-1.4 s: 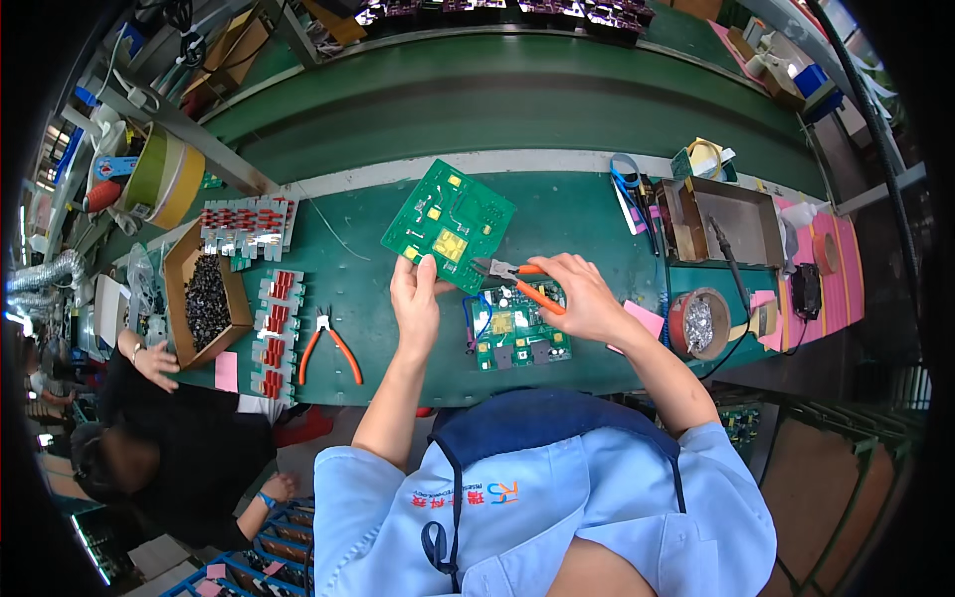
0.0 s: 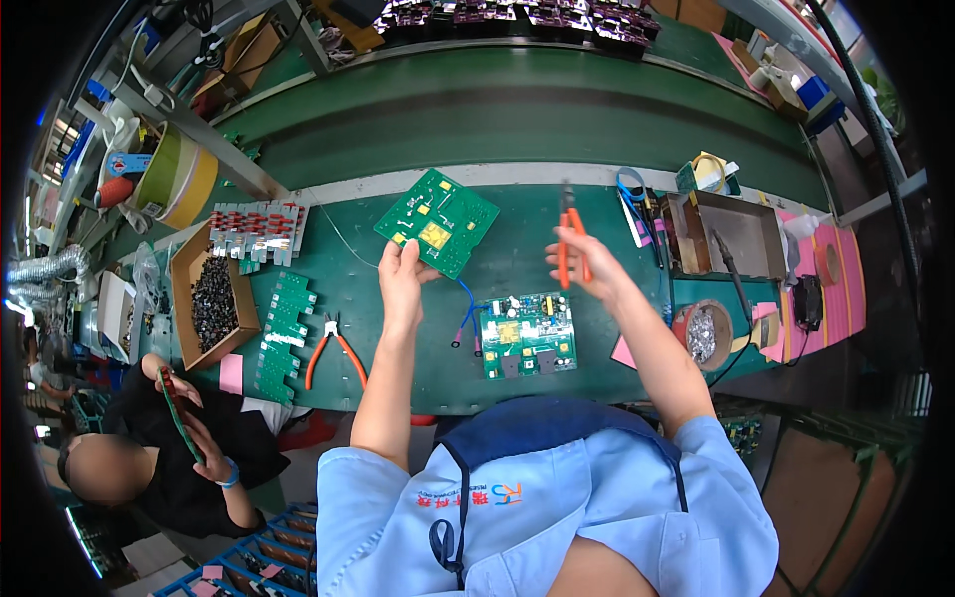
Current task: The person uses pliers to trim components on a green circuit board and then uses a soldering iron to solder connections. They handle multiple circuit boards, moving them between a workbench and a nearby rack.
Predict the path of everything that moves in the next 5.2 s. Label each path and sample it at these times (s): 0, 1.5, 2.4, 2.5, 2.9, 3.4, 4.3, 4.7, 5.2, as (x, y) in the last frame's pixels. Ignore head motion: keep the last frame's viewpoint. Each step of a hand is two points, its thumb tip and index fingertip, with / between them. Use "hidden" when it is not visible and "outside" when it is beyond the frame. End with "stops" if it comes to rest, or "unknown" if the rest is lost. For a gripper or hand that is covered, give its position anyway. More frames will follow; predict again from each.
green circuit board with blue wire: (437, 222) (469, 240) (478, 254) (478, 256) (481, 260) (468, 267) (471, 281) (473, 280) (497, 297)
orange-handled cutting pliers: (570, 239) (600, 248) stops
left hand: (411, 239)/(421, 230) (412, 264)/(425, 244) (423, 271)/(439, 250) (425, 271)/(441, 252) (426, 270)/(440, 252) (419, 278)/(429, 261) (437, 278)/(437, 270) (439, 281)/(439, 268) (451, 319)/(448, 313)
right hand: (562, 230)/(552, 234) (567, 235)/(543, 240) (567, 262)/(557, 256) (567, 264)/(558, 259) (566, 277)/(559, 271) (546, 314)/(546, 305) (542, 320)/(540, 314) (544, 315)/(541, 311) (546, 276)/(540, 251)

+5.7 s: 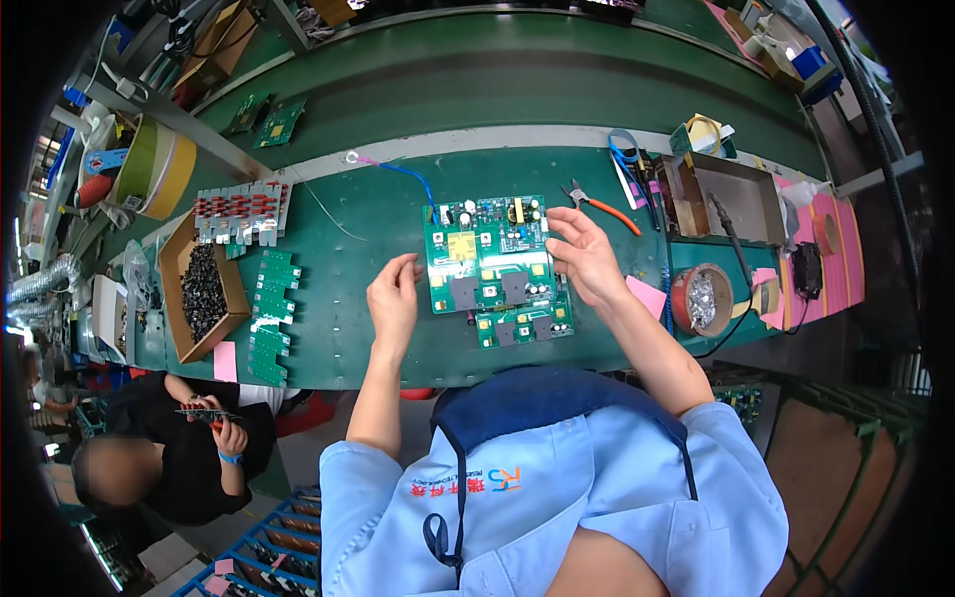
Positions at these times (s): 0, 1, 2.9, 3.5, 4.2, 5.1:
green circuit board with blue wire: (489, 254) (500, 269) (526, 341) (518, 304) stops
left hand: (410, 263)/(413, 258) (449, 275)/(456, 271) (476, 340)/(469, 335) (474, 300)/(456, 280) (473, 284)/(461, 267) (459, 282)/(450, 282)
right hand: (546, 240)/(545, 212) (555, 252)/(554, 231) (574, 327)/(576, 308) (559, 290)/(565, 274) (559, 292)/(564, 275) (610, 325)/(622, 292)

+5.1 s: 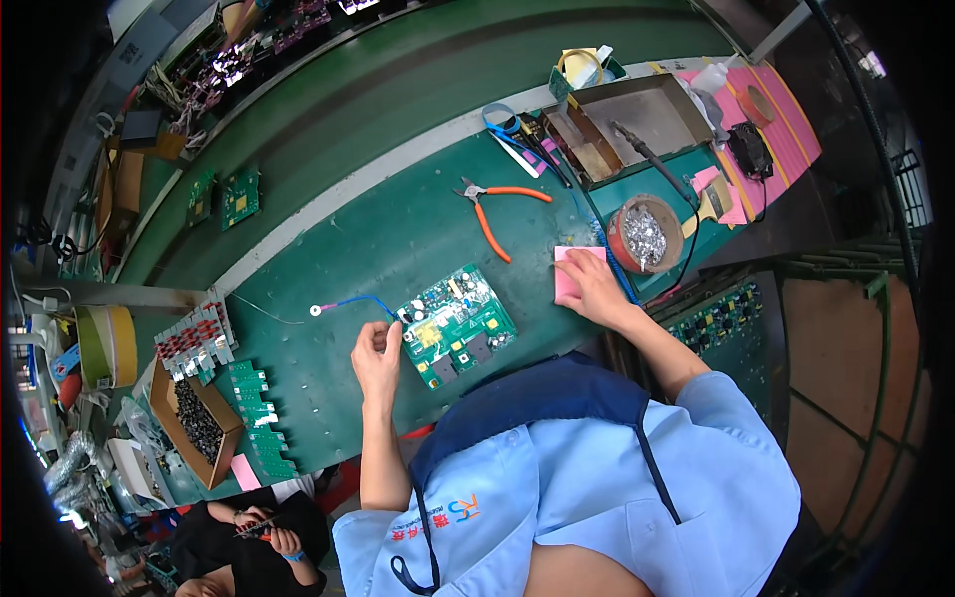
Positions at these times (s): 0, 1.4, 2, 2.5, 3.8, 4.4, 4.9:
green circuit board with blue wire: (240, 196) (259, 181) (263, 189) (353, 225) (339, 234) stops
blue anti-static strap with cord: (500, 119) (497, 117) (557, 64) (686, 163) (582, 308) (605, 275) (620, 297)
left hand: (395, 327)/(389, 330) (261, 199)/(265, 201) (252, 216)/(256, 209) (319, 255)/(324, 242) (599, 335)/(602, 328) (629, 332)/(623, 300) (578, 311)/(606, 279)
right hand: (561, 300)/(560, 264) (491, 147)/(496, 129) (586, 55)/(561, 49) (706, 176)/(673, 120) (634, 139)/(585, 79) (453, 174)/(443, 146) (635, 114)/(597, 83)

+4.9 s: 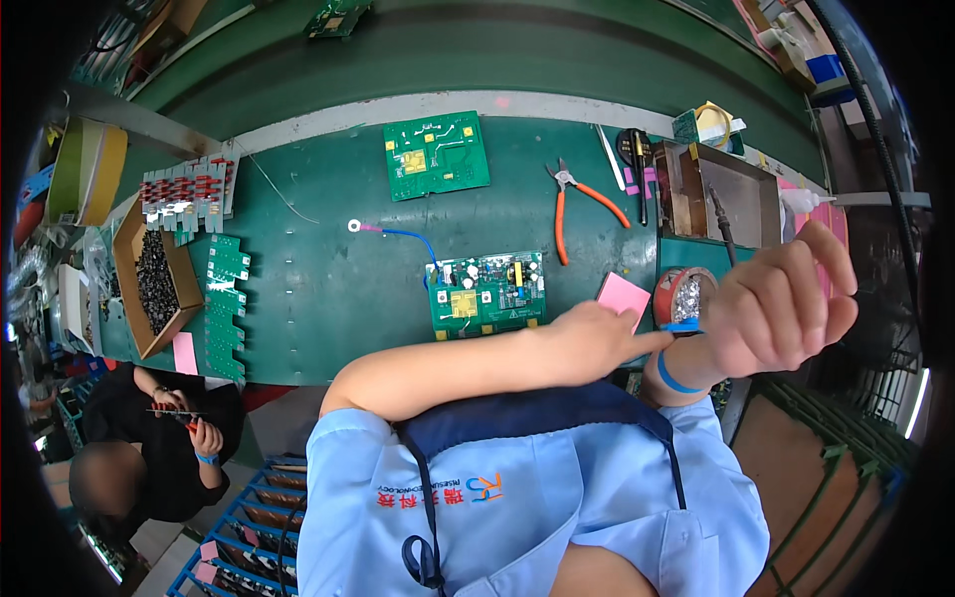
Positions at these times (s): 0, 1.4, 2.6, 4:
orange-handled cutting pliers: (576, 197) (579, 183) (573, 166) (511, 174)
green circuit board with blue wire: (436, 155) (433, 155) (425, 109) (425, 107)
left hand: (624, 355)/(663, 340) (392, 134)/(383, 132) (407, 141)/(417, 135) (418, 146)/(424, 137)
right hand: (839, 290)/(837, 247) (559, 197)/(564, 176) (564, 192)/(570, 174) (521, 202)/(525, 166)

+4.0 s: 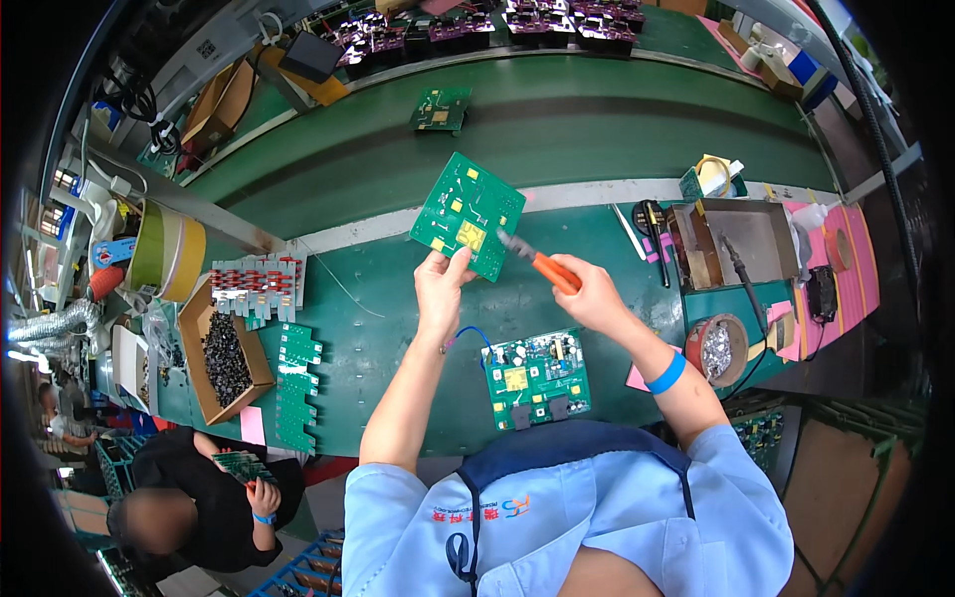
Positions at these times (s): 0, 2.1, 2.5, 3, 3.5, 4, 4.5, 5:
orange-handled cutting pliers: (545, 264) hidden (608, 260) (606, 258) (606, 258) (607, 258) (607, 258) (575, 277)
green circuit board with blue wire: (467, 215) (494, 281) stops
green circuit board with blue wire: (440, 109) (477, 107) (466, 117) (453, 170) (486, 238) (491, 244) (479, 246) (487, 235)
left hand: (466, 249)/(470, 241) (457, 112)/(460, 112) (438, 112)/(440, 111) (405, 176)/(418, 166) (427, 247)/(438, 233) (430, 253)/(441, 234) (428, 254)/(439, 237) (450, 247)/(455, 239)

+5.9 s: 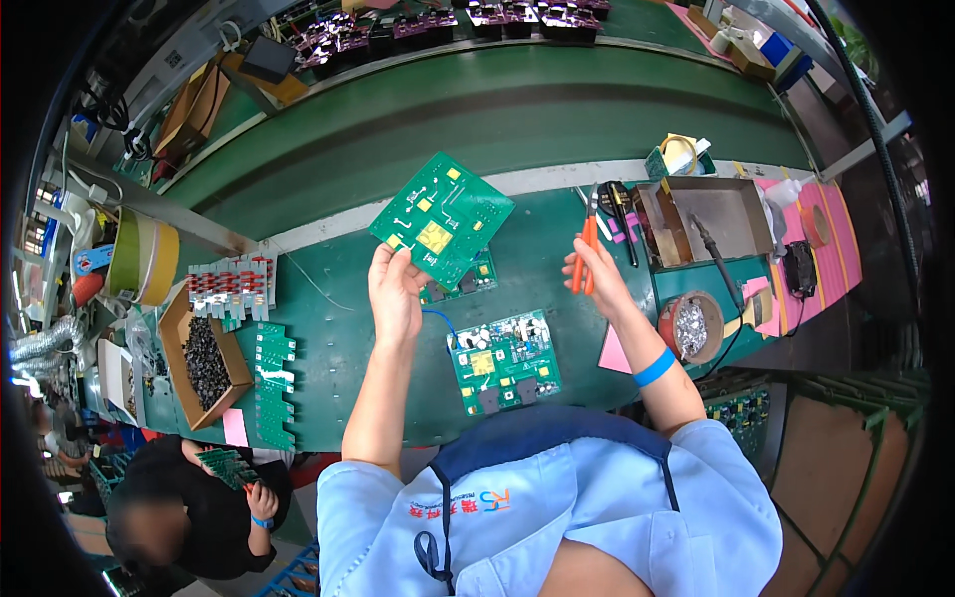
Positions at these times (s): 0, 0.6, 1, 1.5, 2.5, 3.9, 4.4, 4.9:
green circuit board with blue wire: (442, 219) (452, 224) (453, 226) (517, 267) (491, 247) (516, 282) stops
black-handled soldering iron: (712, 248) (712, 248) (712, 248) (712, 248) (712, 248) (627, 312) (593, 304) (592, 307)
left hand: (403, 247)/(408, 237) (403, 255)/(409, 239) (404, 256)/(409, 241) (466, 302)/(485, 293) (475, 294)/(458, 254) (472, 262)/(472, 253) (476, 271)/(478, 251) (475, 270)/(474, 255)
right hand: (573, 246)/(573, 237) (564, 269)/(573, 246) (557, 239)/(547, 235) (567, 233)/(539, 230) (636, 225)/(618, 217) (648, 315)/(648, 299) (598, 306)/(598, 296) (598, 309)/(597, 300)

